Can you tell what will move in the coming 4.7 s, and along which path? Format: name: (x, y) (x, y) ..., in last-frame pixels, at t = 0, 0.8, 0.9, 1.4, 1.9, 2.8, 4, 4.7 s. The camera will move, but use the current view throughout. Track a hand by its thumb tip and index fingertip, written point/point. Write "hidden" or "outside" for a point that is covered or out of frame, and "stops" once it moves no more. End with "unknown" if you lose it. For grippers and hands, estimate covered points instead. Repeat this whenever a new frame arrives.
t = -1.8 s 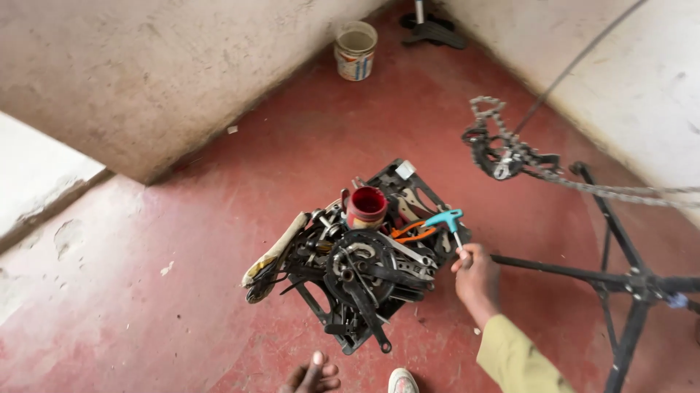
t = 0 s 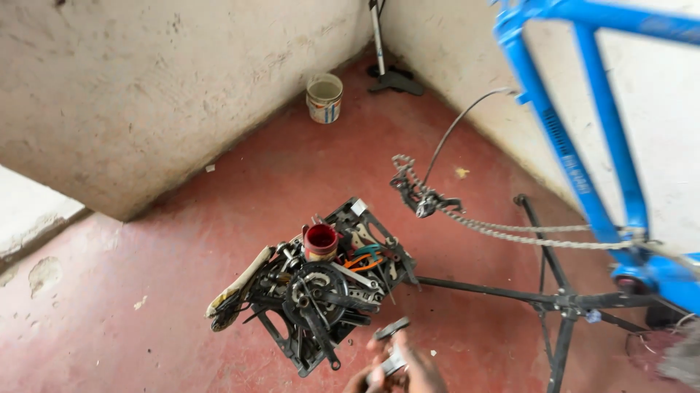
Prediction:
metal chain breaker tool with grey T-handle: (392, 347) (457, 253) (458, 252) (464, 244) (503, 235) (511, 219) (529, 191) (484, 220)
silver bicycle chain: (506, 236) (498, 246) (493, 249) (474, 256) (483, 265) (473, 241) (496, 254) (474, 250)
right hand: (400, 333)/(373, 346) (504, 242)/(496, 213) (498, 251)/(492, 221) (498, 245)/(492, 216) (536, 265)/(532, 238) (517, 222)/(526, 210) (507, 235)/(529, 240) (482, 215)/(483, 217)

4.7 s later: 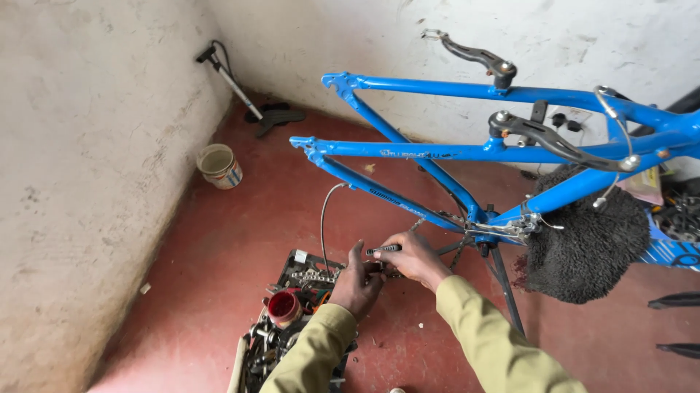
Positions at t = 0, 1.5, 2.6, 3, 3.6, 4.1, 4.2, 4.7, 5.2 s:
metal chain breaker tool with grey T-handle: (381, 257) (347, 278) (345, 256) (347, 254) (343, 252) (338, 238) stops
silver bicycle chain: (396, 255) (355, 252) (358, 244) (362, 240) (366, 244) (359, 230) (360, 230) (357, 229) (354, 224)
left hand: (384, 278)/(363, 241) (344, 252)/(350, 248) (340, 247)/(357, 244) (345, 236)/(356, 239) (351, 238)/(352, 264) (343, 229)/(344, 253) (343, 227)/(349, 250) (339, 225)/(352, 245) (335, 220)/(348, 241)
right hand: (377, 255)/(380, 253) (348, 272)/(352, 279) (345, 247)/(345, 248) (344, 248)/(347, 247) (333, 257)/(343, 247) (332, 244)/(339, 236) (329, 243)/(318, 244) (328, 236)/(335, 245) (349, 245)/(322, 247)

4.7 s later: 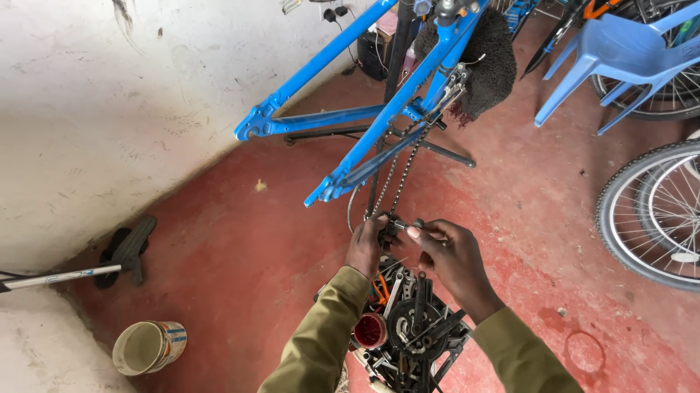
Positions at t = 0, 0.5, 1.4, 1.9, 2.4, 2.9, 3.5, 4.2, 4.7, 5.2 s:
metal chain breaker tool with grey T-handle: (401, 225) (400, 225) (391, 223) (392, 222) (388, 221) (394, 222) (393, 222) (396, 214) (401, 205) (396, 206)
silver bicycle chain: (394, 205) (390, 204) (387, 204) (390, 202) (386, 200) (390, 200) (388, 205) (391, 195) (397, 183) (394, 183)
left hand: (384, 218)/(401, 219) (380, 218)/(399, 219) (376, 223)/(385, 216) (369, 214)/(385, 209) (368, 209)/(381, 212) (374, 213)/(384, 211) (371, 215)/(394, 234) (378, 204)/(392, 199) (382, 192)/(396, 206) (382, 190)/(389, 209)
right hand: (411, 226)/(410, 228) (420, 215)/(409, 240) (406, 214)/(395, 234) (398, 225)/(402, 236) (401, 229)/(405, 212) (416, 204)/(405, 231) (410, 227)/(406, 216) (416, 206)/(408, 210) (429, 190)/(421, 199) (402, 226)/(407, 203)

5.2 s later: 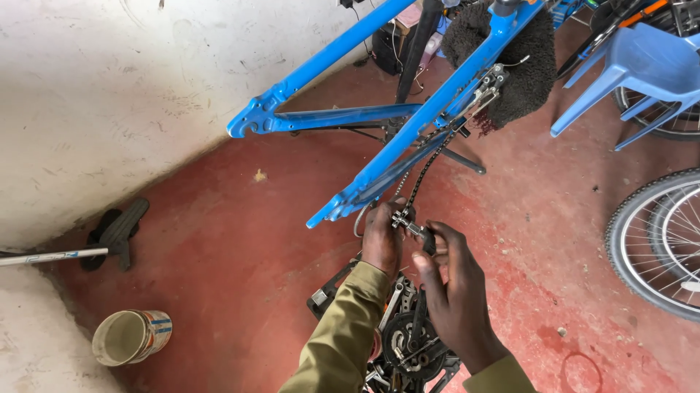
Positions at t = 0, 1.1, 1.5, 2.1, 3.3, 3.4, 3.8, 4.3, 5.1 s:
metal chain breaker tool with grey T-handle: (412, 227) (411, 238) (408, 227) (414, 238) (416, 250) (413, 249) (416, 253) (417, 249) (415, 243)
silver bicycle chain: (411, 199) (413, 208) (407, 199) (410, 211) (410, 223) (408, 220) (414, 224) (411, 219) (411, 215)
left hand: (397, 206)/(402, 228) (400, 218)/(411, 236) (386, 210)/(406, 223) (396, 219)/(412, 238) (395, 227)/(411, 252) (395, 229)/(411, 257) (391, 238)/(397, 260) (389, 228)/(407, 252) (395, 223)/(413, 244)
right hand: (420, 255)/(427, 226) (449, 210)/(430, 227) (425, 233)/(415, 229) (432, 213)/(424, 247) (428, 269)/(440, 234) (420, 276)/(429, 242) (444, 236)/(421, 275) (429, 285)/(433, 250) (433, 238)/(429, 239)

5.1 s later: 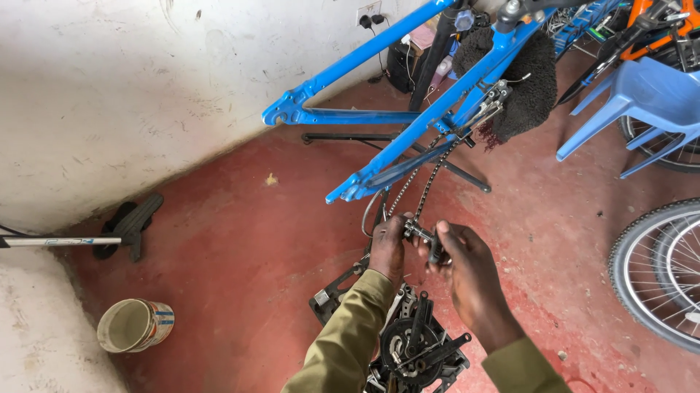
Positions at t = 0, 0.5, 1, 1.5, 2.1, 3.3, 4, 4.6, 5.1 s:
left hand: (403, 214)/(419, 235) (393, 214)/(408, 222) (398, 211)/(406, 243) (394, 212)/(401, 243) (393, 213)/(407, 248) (412, 238)/(412, 226) stops
right hand: (438, 226)/(434, 229) (411, 257)/(423, 231) (447, 220)/(419, 257) (408, 253)/(429, 250) (432, 244)/(433, 242) (430, 246)/(435, 241) (442, 239)/(440, 234) (437, 232)/(419, 245) (436, 237)/(421, 242)

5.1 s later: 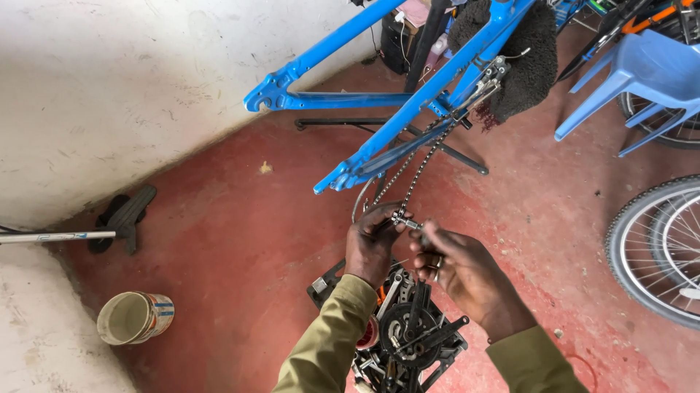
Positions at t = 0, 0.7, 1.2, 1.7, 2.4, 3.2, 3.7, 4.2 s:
metal chain breaker tool with grey T-handle: (410, 224) (408, 222) (410, 223) (408, 219) (410, 225) (410, 228) (397, 231) (398, 257)
silver bicycle chain: (406, 201) (404, 200) (405, 200) (406, 192) (407, 201) (404, 204) (392, 203) (388, 192)
left hand: (407, 224)/(409, 216) (404, 221)/(407, 212) (403, 222)/(406, 213) (399, 220)/(406, 207) (402, 226)/(402, 219) (403, 229)/(404, 225) (397, 233)/(396, 235) (392, 257)/(393, 250)
right hand: (430, 226)/(416, 232) (421, 231)/(412, 212) (421, 234)/(424, 216) (450, 217)/(403, 236) (430, 227)/(425, 234) (426, 235)/(425, 239) (405, 221)/(394, 221) (401, 224)/(403, 227)

